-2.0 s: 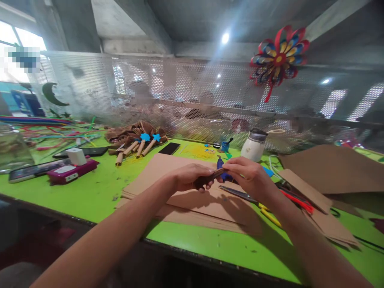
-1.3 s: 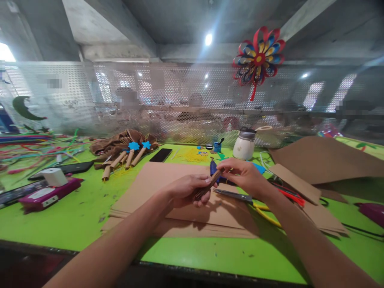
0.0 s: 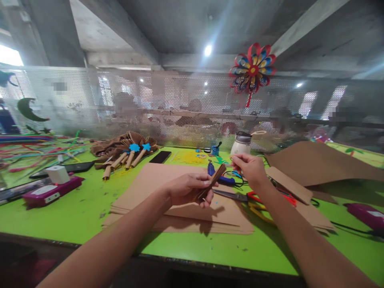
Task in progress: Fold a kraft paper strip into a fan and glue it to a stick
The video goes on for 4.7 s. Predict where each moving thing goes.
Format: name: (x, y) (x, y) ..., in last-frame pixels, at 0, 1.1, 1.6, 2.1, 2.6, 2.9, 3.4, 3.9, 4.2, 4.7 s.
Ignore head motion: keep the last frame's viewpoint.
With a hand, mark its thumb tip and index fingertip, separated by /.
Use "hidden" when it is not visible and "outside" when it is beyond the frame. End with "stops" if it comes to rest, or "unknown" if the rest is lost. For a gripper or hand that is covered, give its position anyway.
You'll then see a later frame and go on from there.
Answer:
folded kraft paper strip with yellow string: (212, 182) (203, 168) (209, 179) (210, 179) stops
left hand: (211, 183)/(217, 187) (205, 171)/(209, 171) (212, 181)/(215, 183) (217, 182)/(218, 187) (218, 180)/(215, 192) (217, 178)/(217, 188) (215, 179)/(217, 186) (215, 176)/(214, 187) (215, 178)/(214, 188) (217, 183)/(215, 191)
right hand: (231, 157)/(231, 160) (205, 188)/(204, 198) (220, 163)/(219, 156) (215, 170)/(214, 163) (214, 174)/(215, 165) (215, 174)/(216, 165) (213, 172)/(214, 165) (213, 168)/(215, 166) (215, 167)/(216, 166) (217, 167)/(216, 168)

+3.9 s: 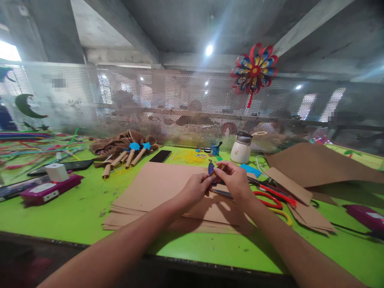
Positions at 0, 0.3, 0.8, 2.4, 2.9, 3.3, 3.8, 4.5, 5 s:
folded kraft paper strip with yellow string: (213, 178) (213, 177) (215, 179) (188, 163) (193, 168) (193, 167) (191, 170) (190, 165) (196, 168)
blue hot glue gun: (211, 169) (211, 169) (211, 169) (211, 169) (211, 175) (214, 176) (219, 172) (225, 158) (227, 160)
left hand: (216, 176)/(215, 187) (216, 178)/(215, 188) (218, 183)/(216, 190) (190, 167)/(192, 168) (195, 170)/(198, 170) (195, 169)/(198, 169) (194, 171)/(194, 174) (193, 169)/(195, 170) (198, 171)/(202, 172)
right hand: (215, 168)/(216, 165) (217, 166)/(217, 165) (219, 167)/(218, 168) (256, 184)/(248, 178) (223, 182)/(218, 177) (224, 182)/(220, 175) (223, 177)/(220, 172) (228, 160)/(223, 167) (227, 161)/(224, 167)

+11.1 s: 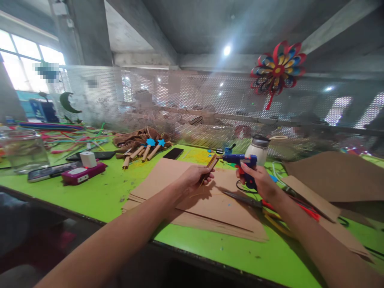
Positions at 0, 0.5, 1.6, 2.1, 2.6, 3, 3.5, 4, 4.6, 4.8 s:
blue hot glue gun: (242, 162) (240, 165) (240, 165) (241, 164) (239, 167) (241, 165) (237, 168) stops
right hand: (241, 165)/(239, 174) (239, 168)/(239, 179) (239, 168)/(242, 180) (241, 166)/(241, 174) (240, 169)/(239, 178) (241, 167)/(237, 174) (238, 171)/(234, 176) (238, 170)/(236, 177) (235, 172)/(234, 180) (237, 170)/(236, 180)

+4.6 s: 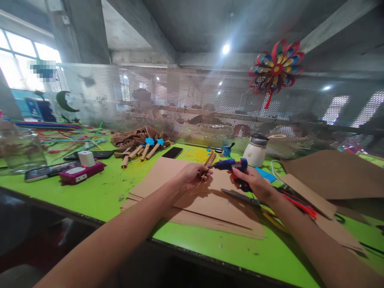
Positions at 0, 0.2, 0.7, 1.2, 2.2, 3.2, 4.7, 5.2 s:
folded kraft paper strip with yellow string: (208, 165) (207, 164) (207, 165) (206, 163) (223, 174) (220, 174) stops
blue hot glue gun: (235, 168) (236, 167) (237, 165) (240, 163) (223, 168) stops
left hand: (208, 171)/(212, 169) (208, 170)/(212, 169) (209, 169)/(212, 167) (207, 170)/(210, 168) (219, 185)/(227, 186) (217, 181)/(224, 182) (223, 174)/(220, 186) (226, 175)/(221, 186)
right hand: (234, 170)/(233, 178) (236, 169)/(235, 178) (237, 168)/(236, 176) (235, 166)/(237, 169) (221, 166)/(230, 161) (227, 166)/(227, 165) (221, 172)/(224, 162) (222, 172)/(226, 162)

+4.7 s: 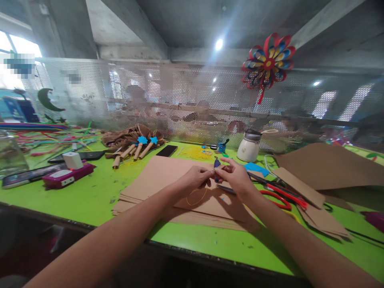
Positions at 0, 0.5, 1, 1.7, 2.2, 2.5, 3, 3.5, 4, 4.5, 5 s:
folded kraft paper strip with yellow string: (214, 174) (214, 173) (215, 173) (216, 171) (214, 175) (214, 174) (214, 175) (212, 180) (215, 189) (216, 189) (210, 165)
left hand: (217, 171)/(214, 183) (220, 172)/(216, 183) (219, 173)/(215, 183) (217, 173)/(214, 182) (217, 175)/(216, 182) (216, 176)/(216, 182) (217, 177)/(222, 181) (217, 173)/(222, 183) (220, 177)/(225, 186) (221, 179)/(227, 183) (211, 163)/(215, 166)
right hand: (215, 169)/(218, 159) (216, 169)/(220, 159) (219, 166)/(220, 161) (224, 162)/(219, 162) (218, 169)/(220, 161) (220, 165)/(219, 163) (223, 164)/(223, 162) (221, 167)/(223, 159) (219, 171)/(216, 159) (221, 167)/(215, 154) (223, 161)/(218, 163)

